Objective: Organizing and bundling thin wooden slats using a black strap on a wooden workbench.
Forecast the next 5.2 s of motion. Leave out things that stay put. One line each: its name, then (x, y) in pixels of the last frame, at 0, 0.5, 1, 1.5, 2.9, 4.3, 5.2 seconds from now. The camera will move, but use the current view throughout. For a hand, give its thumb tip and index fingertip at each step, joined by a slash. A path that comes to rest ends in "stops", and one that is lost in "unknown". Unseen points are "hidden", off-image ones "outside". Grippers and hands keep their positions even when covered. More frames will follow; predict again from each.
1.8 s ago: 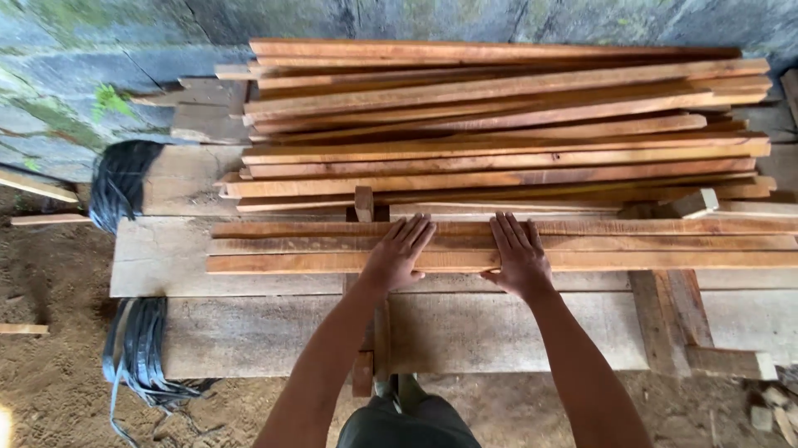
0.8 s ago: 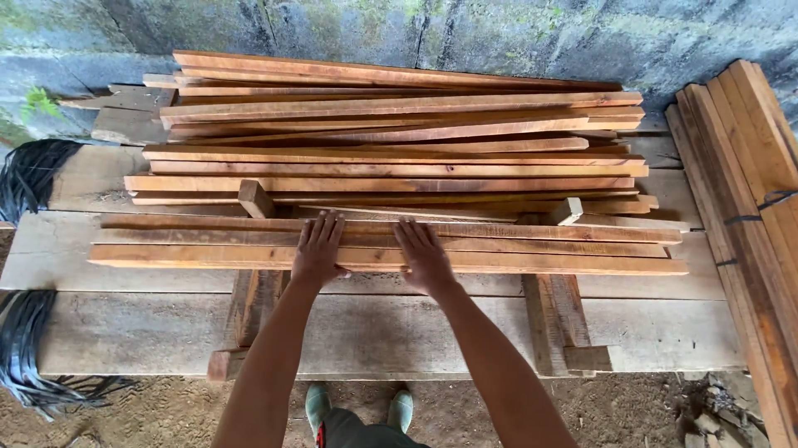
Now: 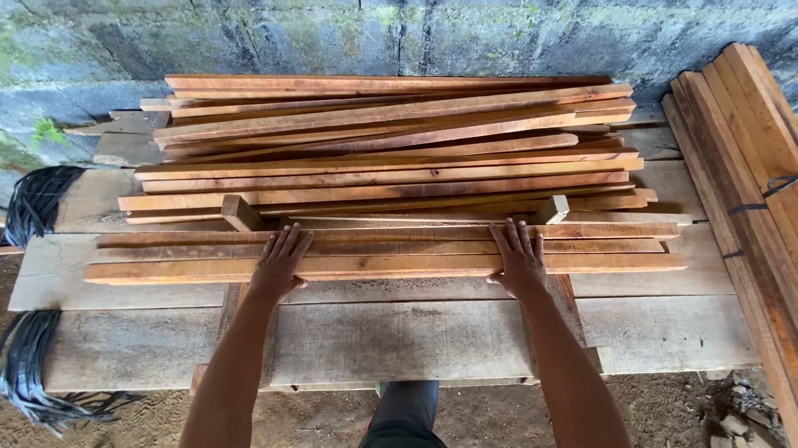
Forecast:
light orange wooden slat: (384, 265) (387, 268) (386, 256) (388, 258) (388, 277) (392, 277) (391, 302)
grey-brown wooden slat: (383, 248) (384, 250) (383, 232) stops
reddish-brown wooden slat: (388, 234) (389, 237) (388, 216) stops
left hand: (302, 286)/(311, 235) (302, 287)/(311, 236) (309, 265)/(284, 280) (304, 252)/(298, 269) (304, 284)/(298, 295) (296, 294)/(296, 276) (292, 318)/(294, 299)
right hand: (491, 280)/(491, 224) (495, 280)/(494, 226) (517, 251)/(542, 255) (509, 247)/(503, 264) (542, 273)/(531, 296) (503, 292)/(508, 271) (507, 321)/(513, 297)

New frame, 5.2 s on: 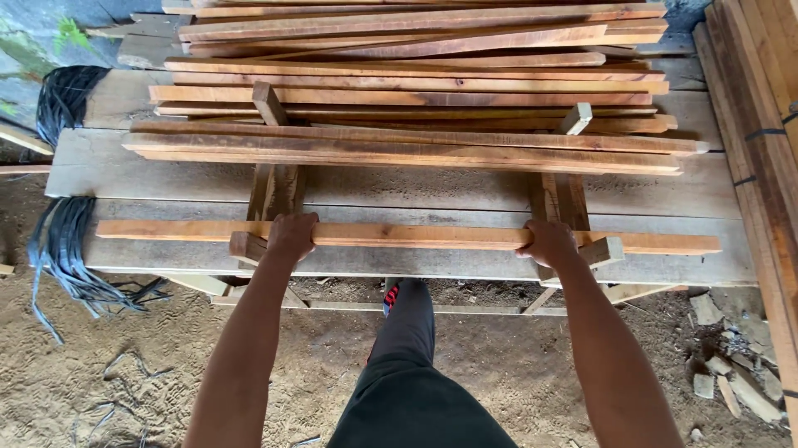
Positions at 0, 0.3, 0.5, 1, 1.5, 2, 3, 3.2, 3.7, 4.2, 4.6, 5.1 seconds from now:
light orange wooden slat: (405, 235) (409, 237) (411, 239) (408, 240) (410, 242) (411, 243) (385, 240) (387, 234) stops
grey-brown wooden slat: (403, 153) (403, 153) (403, 153) (403, 153) (403, 153) (403, 153) (403, 153) (403, 153) (396, 165) (392, 170) stops
left hand: (309, 244)/(312, 227) (327, 248)/(322, 234) (390, 252)/(383, 238) (380, 252)/(374, 231) (337, 253)/(316, 241) (325, 221)/(307, 248) (367, 228)/(359, 233) (376, 221)/(366, 228) (330, 150)/(326, 176) (318, 157)/(319, 181) (314, 159)/(316, 185) (330, 166)/(336, 199)
right hand: (518, 255)/(526, 234) (511, 256)/(517, 240) (450, 254)/(455, 242) (466, 257)/(470, 241) (502, 260)/(518, 245) (503, 230)/(518, 251) (399, 229)/(412, 236) (395, 223)/(400, 232) (511, 156)/(505, 172) (505, 161)/(501, 179) (508, 164)/(503, 183) (510, 173)/(494, 196)

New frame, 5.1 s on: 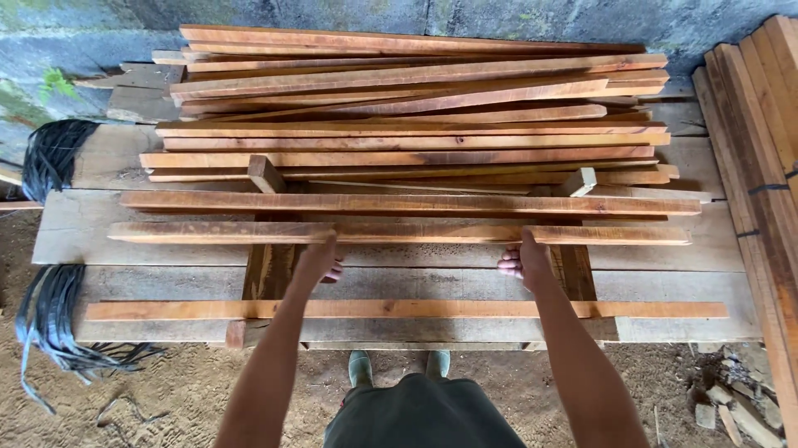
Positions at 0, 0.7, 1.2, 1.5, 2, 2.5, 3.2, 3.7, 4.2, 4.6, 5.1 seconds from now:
grey-brown wooden slat: (401, 233) (403, 230) (405, 235) (403, 250) (405, 278) (403, 286) (404, 291) (402, 286) (399, 291) stops
left hand: (340, 228)/(346, 258) (340, 220)/(325, 229) (342, 224)/(326, 233) (337, 242)/(322, 253) (335, 272)/(318, 282) (326, 277)/(314, 291) (390, 294)/(381, 292) (302, 274)/(296, 289) (299, 279)/(299, 288) (294, 278)/(295, 286) (301, 277)/(307, 284)
right hand: (527, 226)/(510, 249) (498, 221)/(504, 223) (494, 225)/(506, 229) (498, 243)/(511, 247) (504, 274)/(517, 281) (500, 282)/(511, 286) (443, 287)/(448, 291) (502, 274)/(513, 289) (501, 262)/(506, 282) (500, 267)/(506, 285) (493, 274)/(501, 279)

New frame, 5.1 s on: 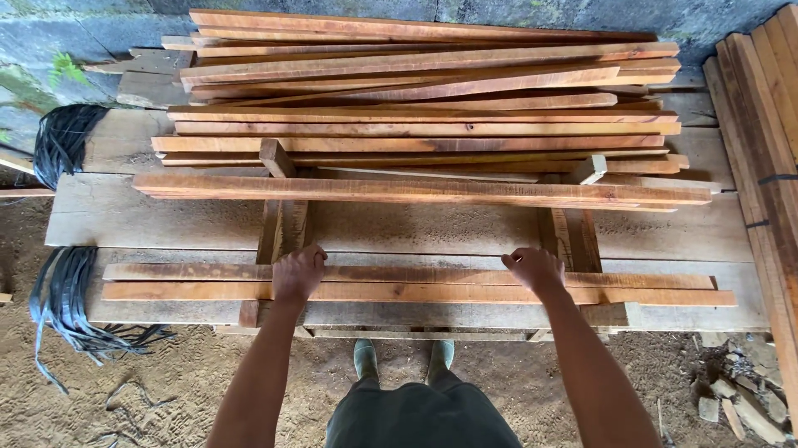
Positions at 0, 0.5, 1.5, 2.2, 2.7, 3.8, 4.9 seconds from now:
reddish-brown wooden slat: (418, 190) (418, 190) (418, 198) (417, 201) (414, 220) (415, 260) (420, 261)
left hand: (315, 258)/(320, 265) (331, 254)/(334, 256) (342, 211)/(343, 194) (345, 210)/(342, 198) (341, 227)/(339, 212) (347, 251)/(342, 259) (370, 255)/(357, 255)
right hand: (502, 259)/(510, 266) (501, 261)/(504, 257) (490, 212)/(490, 193) (486, 215)/(491, 199) (487, 233)/(491, 216) (486, 255)/(498, 263) (477, 256)/(493, 258)

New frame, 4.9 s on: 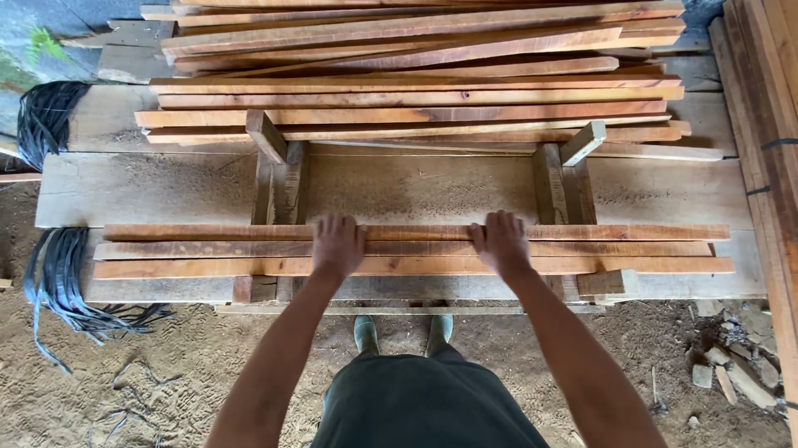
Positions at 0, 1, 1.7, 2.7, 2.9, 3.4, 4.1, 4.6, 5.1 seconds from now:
left hand: (363, 229)/(350, 229) (324, 234)/(313, 233) (331, 222)/(306, 202) (328, 233)/(313, 229) (324, 242)/(303, 231) (321, 242)/(312, 230) (346, 233)/(339, 240) (331, 229)/(326, 234) (337, 228)/(323, 241)
right hand: (472, 226)/(488, 228) (503, 234)/(516, 230) (510, 227)/(530, 211) (503, 238)/(511, 225) (507, 240)/(516, 225) (507, 238)/(512, 230) (476, 237)/(484, 237) (515, 230)/(533, 224) (515, 226)/(536, 242)

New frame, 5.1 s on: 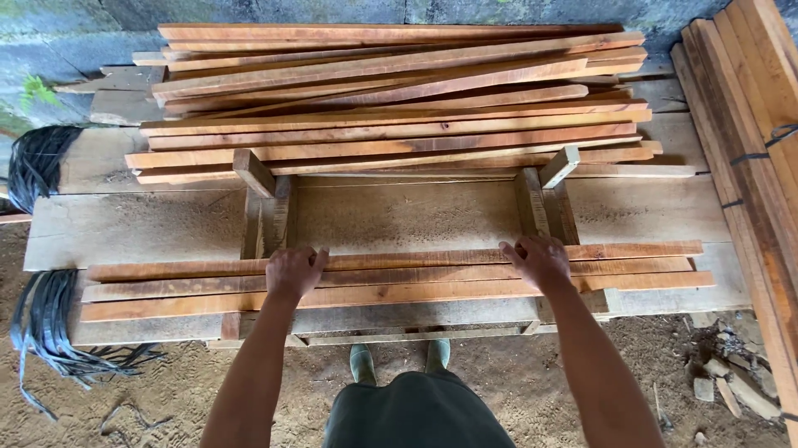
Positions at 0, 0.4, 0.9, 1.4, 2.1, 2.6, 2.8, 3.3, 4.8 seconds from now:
light orange wooden slat: (403, 294) (403, 294) (403, 294) (403, 294) (417, 290) (412, 290) (410, 293) (393, 289) (355, 294)
grey-brown wooden slat: (398, 276) (398, 276) (398, 276) (398, 276) (409, 274) (405, 274) (403, 276) (388, 271) (353, 275)
reddish-brown wooden slat: (403, 260) (397, 261) (397, 260) (409, 257) (420, 259) (415, 260) (411, 263) (387, 258) (345, 264)
left hand: (324, 254)/(310, 268) (301, 254)/(287, 278) (298, 254)/(295, 269) (359, 259)/(351, 260) (431, 305)/(423, 254) (434, 303)/(429, 254) (436, 305)/(428, 253) (323, 312)/(317, 257) (315, 300)/(311, 253)
right hand: (499, 246)/(521, 260) (509, 237)/(534, 260) (524, 232)/(530, 246) (515, 241)/(521, 249) (505, 300)/(505, 244) (506, 301)/(507, 248) (491, 304)/(493, 248) (400, 307)/(401, 251) (349, 309)/(345, 255)

